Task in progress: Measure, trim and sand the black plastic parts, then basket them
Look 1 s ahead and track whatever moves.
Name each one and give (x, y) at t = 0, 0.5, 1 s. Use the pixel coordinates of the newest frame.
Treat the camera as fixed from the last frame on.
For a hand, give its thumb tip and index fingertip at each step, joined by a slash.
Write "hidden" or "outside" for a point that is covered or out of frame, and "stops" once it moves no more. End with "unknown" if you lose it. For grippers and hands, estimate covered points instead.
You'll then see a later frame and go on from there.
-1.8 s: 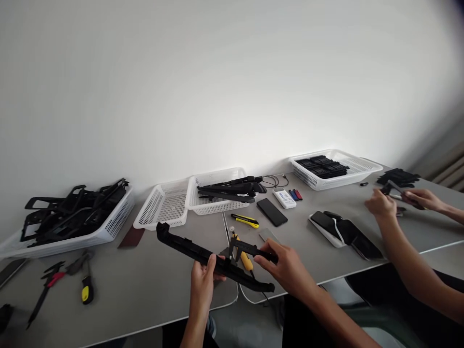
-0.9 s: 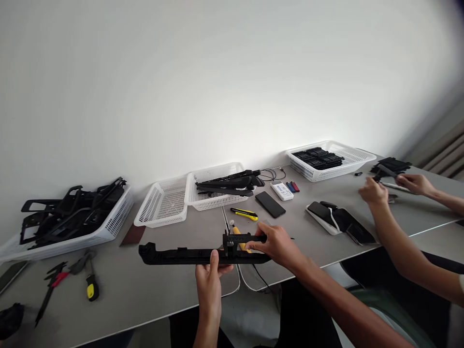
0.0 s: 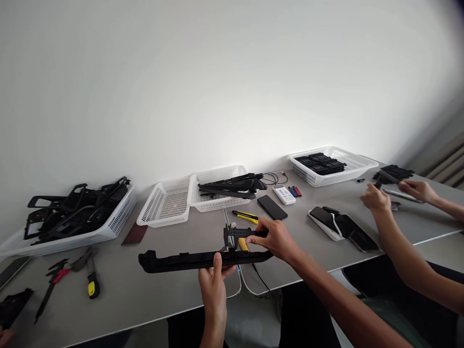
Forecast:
long black plastic part: (207, 260) (240, 258) (242, 259)
black caliper: (250, 233) (236, 234) (237, 236)
left hand: (219, 251)/(221, 251) (248, 256)/(245, 246) (249, 256)/(246, 246)
right hand: (243, 238)/(260, 237) (233, 239)/(244, 237) (235, 240)/(243, 239)

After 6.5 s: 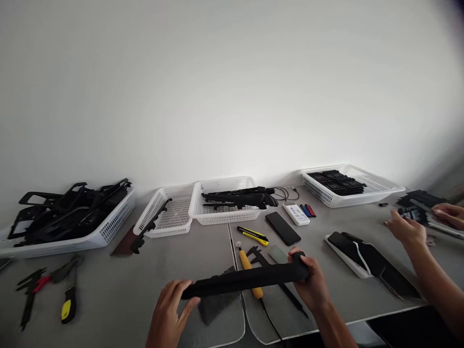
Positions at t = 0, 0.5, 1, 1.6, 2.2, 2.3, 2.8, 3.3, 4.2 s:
black caliper: (274, 272) (274, 272) (274, 272) (274, 270) (274, 269) (279, 265) (281, 251) (250, 245) (246, 249)
long black plastic part: (245, 279) (246, 296) (249, 309) (238, 299) (233, 299) (234, 299) (233, 300) (234, 300) (233, 304)
right hand: (298, 253)/(290, 254) (274, 250)/(273, 270) (259, 269)/(251, 281) (277, 284)/(276, 276) (275, 279)/(282, 286) (276, 275)/(287, 286) (270, 254)/(282, 267) (253, 250)/(247, 243) (253, 249)/(244, 239)

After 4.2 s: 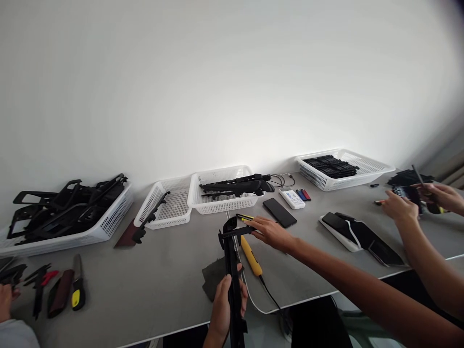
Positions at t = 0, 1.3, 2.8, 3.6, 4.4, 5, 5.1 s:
black caliper: (243, 230) (243, 232) (244, 255) stops
left hand: (230, 271)/(240, 262) (231, 270)/(239, 260) (206, 253)/(235, 249) (213, 252)/(245, 259) (213, 251)/(238, 249) stops
right hand: (251, 233)/(242, 224) (245, 236)/(241, 225) (251, 256)/(245, 246) stops

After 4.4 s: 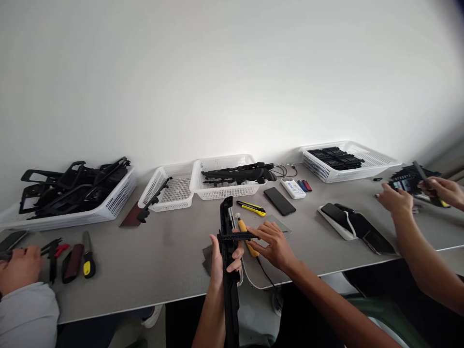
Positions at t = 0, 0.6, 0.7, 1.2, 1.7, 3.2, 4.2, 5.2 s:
black caliper: (244, 236) (245, 236) (245, 237) (264, 217) (249, 259) (284, 239) (274, 231) (274, 231)
long black plastic part: (230, 268) (229, 268) (229, 268) (229, 269) (227, 261) (215, 265) (211, 277) (217, 258)
yellow and black utility knife: (252, 208) (252, 208) (252, 208) (252, 208) (252, 208) (252, 208) (253, 208) (318, 224)
left hand: (212, 233)/(237, 232) (214, 233)/(237, 233) (214, 233)/(237, 233) (212, 233)/(234, 229) (219, 221)/(228, 219) (207, 230)/(218, 223) (203, 264)/(217, 257) (220, 245)/(223, 239)
right hand: (249, 240)/(245, 229) (249, 241)/(245, 230) (249, 242)/(245, 230) (260, 226)/(260, 212) (254, 257)/(248, 240) (276, 243)/(278, 232) (261, 219)/(260, 211) (324, 249)/(300, 226)

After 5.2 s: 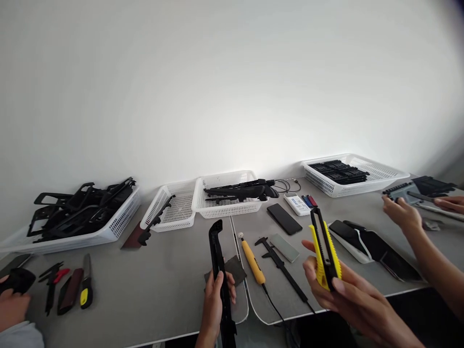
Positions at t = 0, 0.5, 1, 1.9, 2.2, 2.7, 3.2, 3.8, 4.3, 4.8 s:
long black plastic part: (221, 285) (223, 286) (225, 280) (223, 286) (225, 283) (225, 276) (225, 280) (226, 276) (227, 270) (229, 275)
yellow and black utility knife: (325, 249) (253, 248) (256, 244) (253, 248) (260, 228) (255, 244) (255, 252) (252, 251) (254, 246) (264, 250)
left hand: (223, 270)/(227, 263) (224, 271)/(227, 261) (228, 275)/(234, 269) (227, 276)/(233, 267) (228, 276)/(233, 267) (224, 271)/(232, 264) (226, 274)/(233, 266) (232, 283)/(234, 271) (230, 278)/(228, 258) (232, 280)/(229, 258)
right hand: (336, 279)/(308, 249) (250, 250)/(262, 265) (261, 251)/(263, 261) (259, 244)/(260, 250) (260, 238)/(260, 243) (258, 245)/(261, 249) (257, 256)/(261, 257) (251, 253)/(255, 254) (254, 253)/(257, 257) (265, 252)/(265, 252)

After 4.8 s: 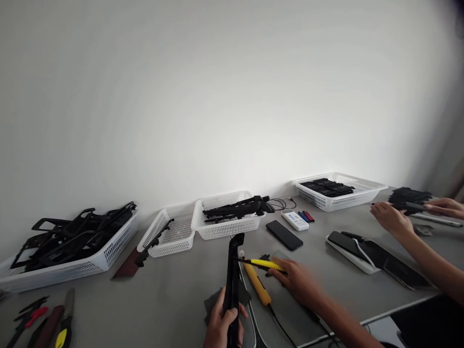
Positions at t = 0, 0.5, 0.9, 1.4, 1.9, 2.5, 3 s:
long black plastic part: (232, 299) (231, 301) (232, 307) (231, 305) (235, 311) stops
yellow and black utility knife: (268, 265) (270, 266) (279, 266) (272, 281) (267, 278) (273, 296) (270, 308)
left hand: (235, 302)/(231, 281) (235, 302)/(231, 281) (238, 304)/(234, 281) (236, 303)/(233, 283) (237, 306)/(239, 287) (233, 304)/(232, 283) (231, 302)/(231, 287)
right hand: (269, 268)/(269, 269) (268, 270)/(269, 274) (279, 272)/(279, 277) (270, 284)/(271, 288) (266, 280)/(269, 282) (274, 296)/(276, 306) (270, 307)/(273, 317)

